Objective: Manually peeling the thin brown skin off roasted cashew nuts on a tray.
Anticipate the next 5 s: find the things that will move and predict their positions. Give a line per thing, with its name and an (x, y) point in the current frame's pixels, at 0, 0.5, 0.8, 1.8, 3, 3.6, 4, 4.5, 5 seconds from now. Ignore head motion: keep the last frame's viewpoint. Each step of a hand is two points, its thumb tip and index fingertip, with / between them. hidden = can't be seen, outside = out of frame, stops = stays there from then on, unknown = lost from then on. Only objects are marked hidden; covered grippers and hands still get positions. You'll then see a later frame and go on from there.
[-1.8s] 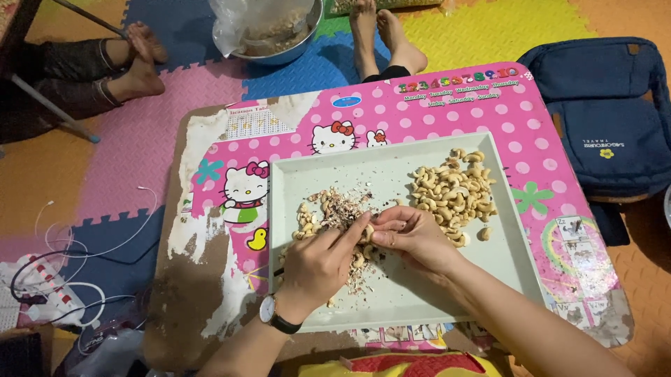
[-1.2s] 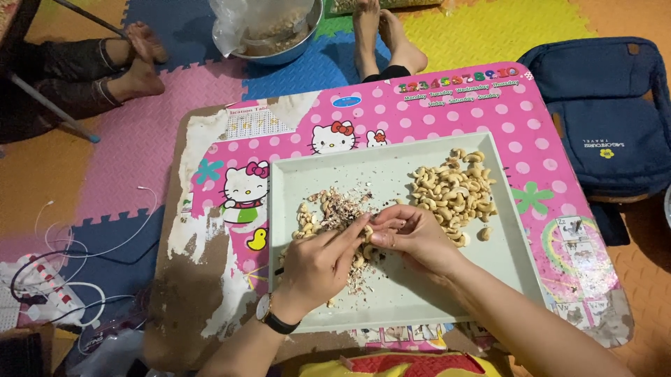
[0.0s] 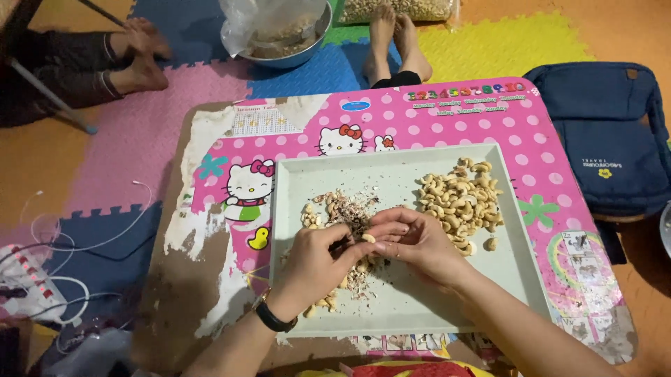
small dark-handled peeling knife: (338, 246) (325, 247) (324, 242) (334, 258) (348, 241) (321, 257) stops
cashew nut: hidden hidden hidden (362, 249) (370, 235) (370, 236) (371, 237) (371, 239) (372, 233)
left hand: (372, 247)/(347, 258) (354, 233)/(336, 257) (339, 233)/(338, 242) (359, 258)/(359, 237) (352, 242)/(362, 216) (354, 248)/(370, 212) stops
right hand: (379, 251)/(372, 223) (373, 259)/(368, 226) (383, 247)/(377, 220) (375, 258)/(365, 241) (380, 244)/(366, 227) (380, 245)/(367, 230) (380, 244)/(368, 230) (380, 248)/(369, 231) (380, 246)/(372, 223)

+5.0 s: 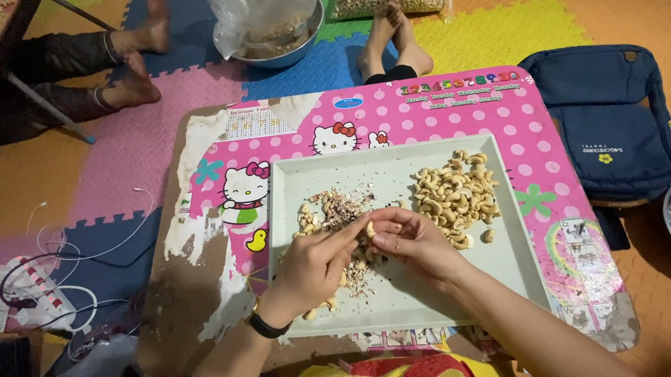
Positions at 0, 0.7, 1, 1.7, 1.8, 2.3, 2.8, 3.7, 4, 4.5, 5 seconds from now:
small dark-handled peeling knife: (323, 252) (321, 253) (321, 254) (321, 252) (321, 252) (321, 251) (319, 251) (319, 235) (308, 240) (317, 242) (320, 239)
cashew nut: (370, 229) (370, 231) (372, 230) (373, 231) (373, 230) (374, 229) (370, 227) (392, 216) hidden hidden hidden
left hand: (348, 245)/(369, 213) (350, 242)/(371, 215) (352, 246)/(372, 214) (343, 247)/(372, 216) (339, 245)/(372, 215) (343, 243)/(372, 214) (346, 238)/(371, 214) (339, 228)/(343, 222) (325, 247)/(315, 241) (324, 246)/(321, 239) (351, 238)/(350, 234)
right hand: (378, 242)/(370, 219) (377, 245)/(373, 228) (376, 246)/(375, 227) (378, 247)/(376, 228) (377, 247)/(377, 229) (379, 244)/(376, 227) (379, 235)/(372, 225) (406, 231)/(394, 214) (447, 213)/(445, 203) (396, 239)/(384, 228) (365, 250)/(357, 227)

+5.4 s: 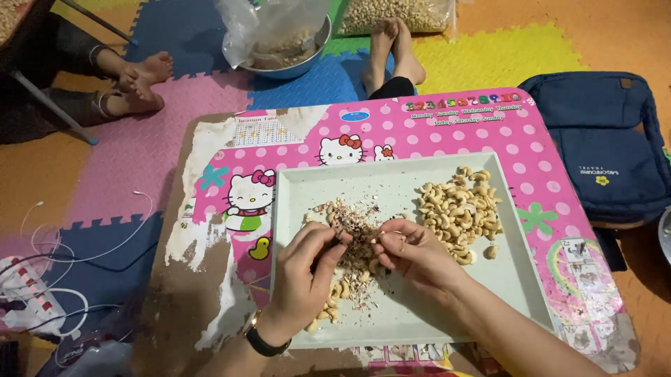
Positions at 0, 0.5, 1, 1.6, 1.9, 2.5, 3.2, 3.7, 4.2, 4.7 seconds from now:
small dark-handled peeling knife: (327, 249) (325, 262) stops
left hand: (342, 247)/(341, 234) (350, 261)/(366, 223) (354, 259)/(369, 223) (348, 259)/(374, 228) (337, 258)/(373, 229) (344, 258)/(373, 229) (344, 259)/(373, 231) (348, 263)/(374, 229) (349, 259)/(373, 230) (344, 255)/(372, 226)
right hand: (384, 239)/(382, 231) (381, 251)/(378, 242) (381, 256)/(372, 239) (380, 263)/(373, 241) (380, 261)/(370, 242) (380, 261)/(369, 243) (379, 263)/(368, 247) (378, 263)/(368, 244) (379, 258)/(364, 244) (378, 257)/(367, 240)

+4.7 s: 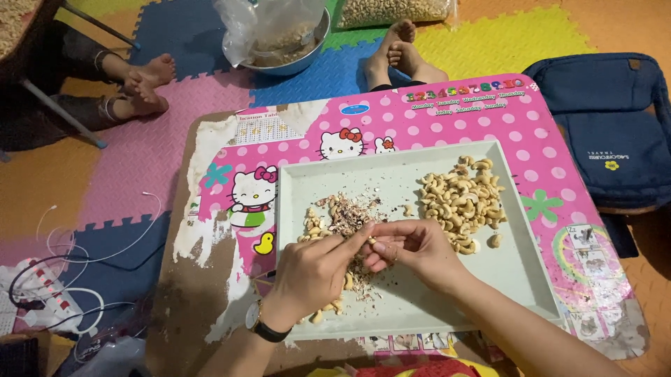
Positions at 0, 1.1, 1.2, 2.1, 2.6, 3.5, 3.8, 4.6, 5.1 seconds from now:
small dark-handled peeling knife: (320, 258) (317, 258) (318, 257) (319, 256) (319, 258) (332, 250) (326, 245) (334, 257) (336, 264)
cashew nut: (371, 241) (368, 243) (369, 244) (368, 234) (367, 237) (454, 202) hidden hidden hidden
left hand: (343, 249)/(369, 220) (334, 249)/(371, 225) (332, 250)/(370, 224) (342, 250)/(364, 217) (348, 251)/(366, 222) (339, 248)/(348, 237) (346, 236)/(339, 243) (364, 258)/(360, 243) (346, 261)/(367, 244)
right hand: (378, 251)/(366, 234) (376, 256)/(366, 237) (376, 255)/(364, 237) (379, 245)/(365, 236) (376, 249)/(368, 244) (456, 209)/(456, 194) (375, 280)/(364, 273) (375, 250)/(366, 243) (378, 250)/(364, 243)

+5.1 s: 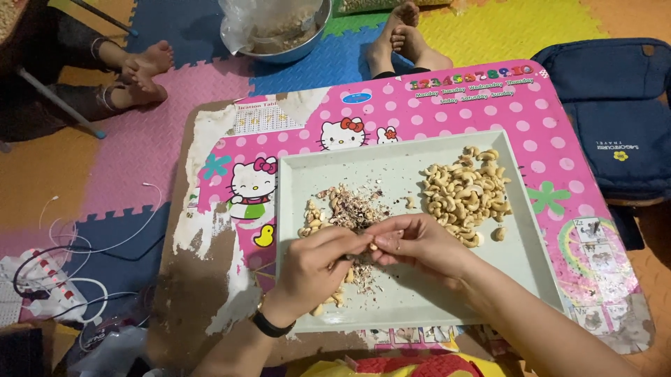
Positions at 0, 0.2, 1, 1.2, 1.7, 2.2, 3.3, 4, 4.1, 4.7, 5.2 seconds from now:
small dark-handled peeling knife: (338, 258) (330, 249) (328, 248) (328, 245) (326, 252) stops
cashew nut: (372, 245) (368, 236) (360, 243) (361, 242) (374, 227) stops
left hand: (348, 255)/(370, 238) (358, 249)/(362, 226) (362, 255)/(365, 242) (361, 253)/(362, 244) (353, 245)/(367, 210) (355, 244)/(374, 213) (355, 242)/(373, 210) (353, 244)/(372, 212) (346, 243)/(373, 210) (356, 242)/(373, 211) (349, 244)/(373, 216)
right hand: (380, 244)/(366, 236) (378, 245)/(368, 231) (371, 262)/(370, 251) (369, 263)/(367, 248) (381, 243)/(372, 228) (381, 244)/(375, 232) (380, 244)/(374, 227) (379, 246)/(377, 236) (380, 245)/(376, 234) (381, 245)/(374, 232) (381, 242)/(371, 229)

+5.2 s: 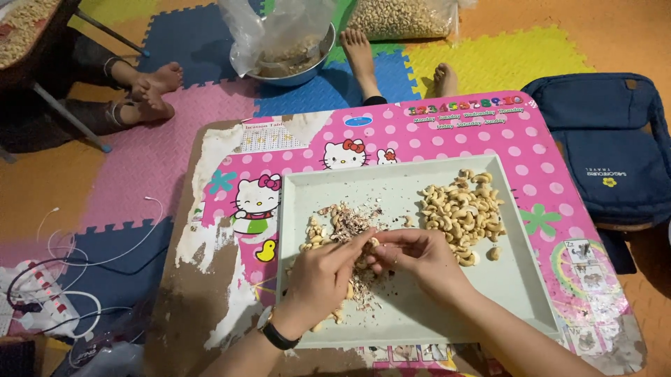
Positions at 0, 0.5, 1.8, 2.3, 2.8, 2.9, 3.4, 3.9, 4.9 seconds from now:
small dark-handled peeling knife: (327, 266) (328, 261) (328, 264) (329, 264) (326, 261) (323, 260) (343, 257) (327, 266) (329, 266)
left hand: (349, 254)/(373, 227) (348, 256)/(373, 223) (351, 258)/(374, 228) (351, 256)/(375, 227) (342, 257)/(375, 229) (338, 257)/(372, 229) (354, 255)/(356, 249) (353, 261)/(377, 226) (360, 262)/(381, 226)

